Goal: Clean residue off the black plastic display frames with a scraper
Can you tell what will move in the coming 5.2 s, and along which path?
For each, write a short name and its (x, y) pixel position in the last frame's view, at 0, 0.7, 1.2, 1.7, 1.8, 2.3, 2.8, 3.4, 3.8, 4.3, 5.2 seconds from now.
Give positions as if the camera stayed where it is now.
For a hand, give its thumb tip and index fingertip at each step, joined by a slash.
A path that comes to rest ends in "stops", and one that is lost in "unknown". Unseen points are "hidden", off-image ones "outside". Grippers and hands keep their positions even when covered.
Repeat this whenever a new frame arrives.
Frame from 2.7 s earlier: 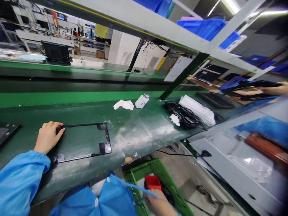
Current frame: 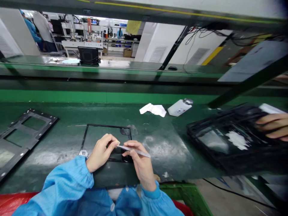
thin metal scraper: (134, 151) (137, 152) (243, 155) (151, 147) (138, 151) (134, 153) (136, 159) (138, 153) (135, 154) (137, 157) (211, 165)
small yellowish tip cover: hidden hidden (218, 147) (135, 152) (123, 156) (119, 155) (120, 155) (122, 154) hidden hidden (119, 150)
left hand: (117, 141)/(116, 146) (119, 152)/(120, 153) (119, 159)/(120, 151) (120, 158)/(119, 141) (118, 157)/(118, 146) (117, 156)/(119, 152) (120, 156)/(118, 159) (121, 159)/(122, 151) (119, 155)/(120, 155) (119, 151)/(116, 155) (120, 147)/(119, 148)
right hand: (129, 149)/(128, 146) (130, 152)/(129, 151) (235, 143)/(242, 146) (148, 144)/(146, 144) (133, 148)/(132, 148) (130, 149)/(130, 151) (130, 160)/(130, 159) (136, 148)/(133, 151) (134, 150)/(131, 152) (130, 156)/(129, 156) (202, 159)/(195, 161)

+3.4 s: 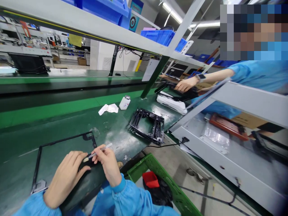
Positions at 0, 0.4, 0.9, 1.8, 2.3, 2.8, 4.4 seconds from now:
thin metal scraper: (99, 151) (97, 153) (98, 155) (142, 136) (132, 136) (129, 138) hidden
small yellowish tip cover: (86, 160) hidden hidden (81, 157) (87, 158) (80, 208) hidden
left hand: (87, 166)/(87, 157) (83, 162)/(85, 162) (82, 159)/(81, 164) (81, 154)/(82, 155) (87, 153)/(86, 161) (86, 210)/(84, 201) (73, 201)/(77, 196)
right hand: (96, 148)/(95, 152) (94, 151)/(94, 154) (91, 158)/(91, 158) (138, 134)/(136, 138) (127, 135)/(125, 137) (122, 138)/(122, 139) unknown

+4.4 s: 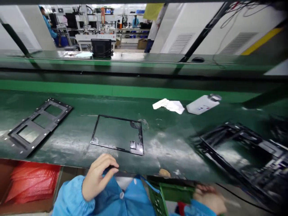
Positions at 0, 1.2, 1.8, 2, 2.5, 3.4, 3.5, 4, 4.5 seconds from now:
thin metal scraper: hidden (171, 154) (153, 173) (152, 172) (149, 169) (151, 156) (150, 155) (148, 154) (151, 156)
dark fixture plate with three windows: (38, 126) (45, 120) (44, 122) stops
left hand: (115, 169)/(118, 168) (58, 128)/(47, 127) (125, 156)/(127, 148) (124, 154)/(127, 149) (121, 153)/(126, 149) (122, 151)/(126, 150) (123, 151)/(125, 151) (120, 148)/(122, 140) (121, 149)/(124, 143)

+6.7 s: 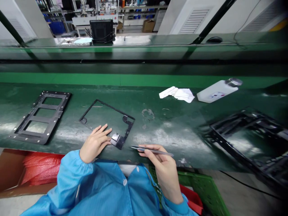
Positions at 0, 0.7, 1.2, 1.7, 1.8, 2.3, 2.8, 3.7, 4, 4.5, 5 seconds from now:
thin metal scraper: (152, 151) (140, 155) (139, 156) (133, 158) (137, 160) (141, 162) (154, 154) (143, 156) (142, 158) stops
left hand: (108, 142)/(110, 139) (120, 143)/(121, 142) (120, 142)/(121, 142) (120, 143)/(122, 143) (119, 143)/(122, 143) (120, 143)/(122, 143) (121, 136)/(120, 138) (123, 143)/(126, 141) stops
right hand: (147, 149)/(147, 147) (135, 153)/(135, 152) (134, 154)/(132, 151) (131, 156)/(126, 153) (133, 156)/(130, 152) (136, 158)/(135, 155) (147, 151)/(148, 149) (138, 154)/(137, 153) (137, 156)/(135, 152) (138, 156)/(134, 151) (138, 157)/(137, 153)

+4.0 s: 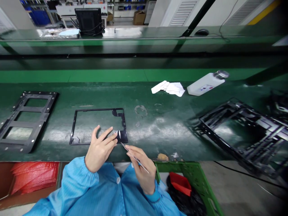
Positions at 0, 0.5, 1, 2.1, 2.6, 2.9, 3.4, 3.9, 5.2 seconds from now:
left hand: (115, 143)/(119, 141) (115, 143)/(118, 141) (115, 143)/(118, 141) (116, 144)/(118, 141) (116, 144)/(118, 142) (115, 144)/(118, 142) (115, 144)/(118, 142) (115, 144)/(118, 142) (123, 143)/(120, 144)

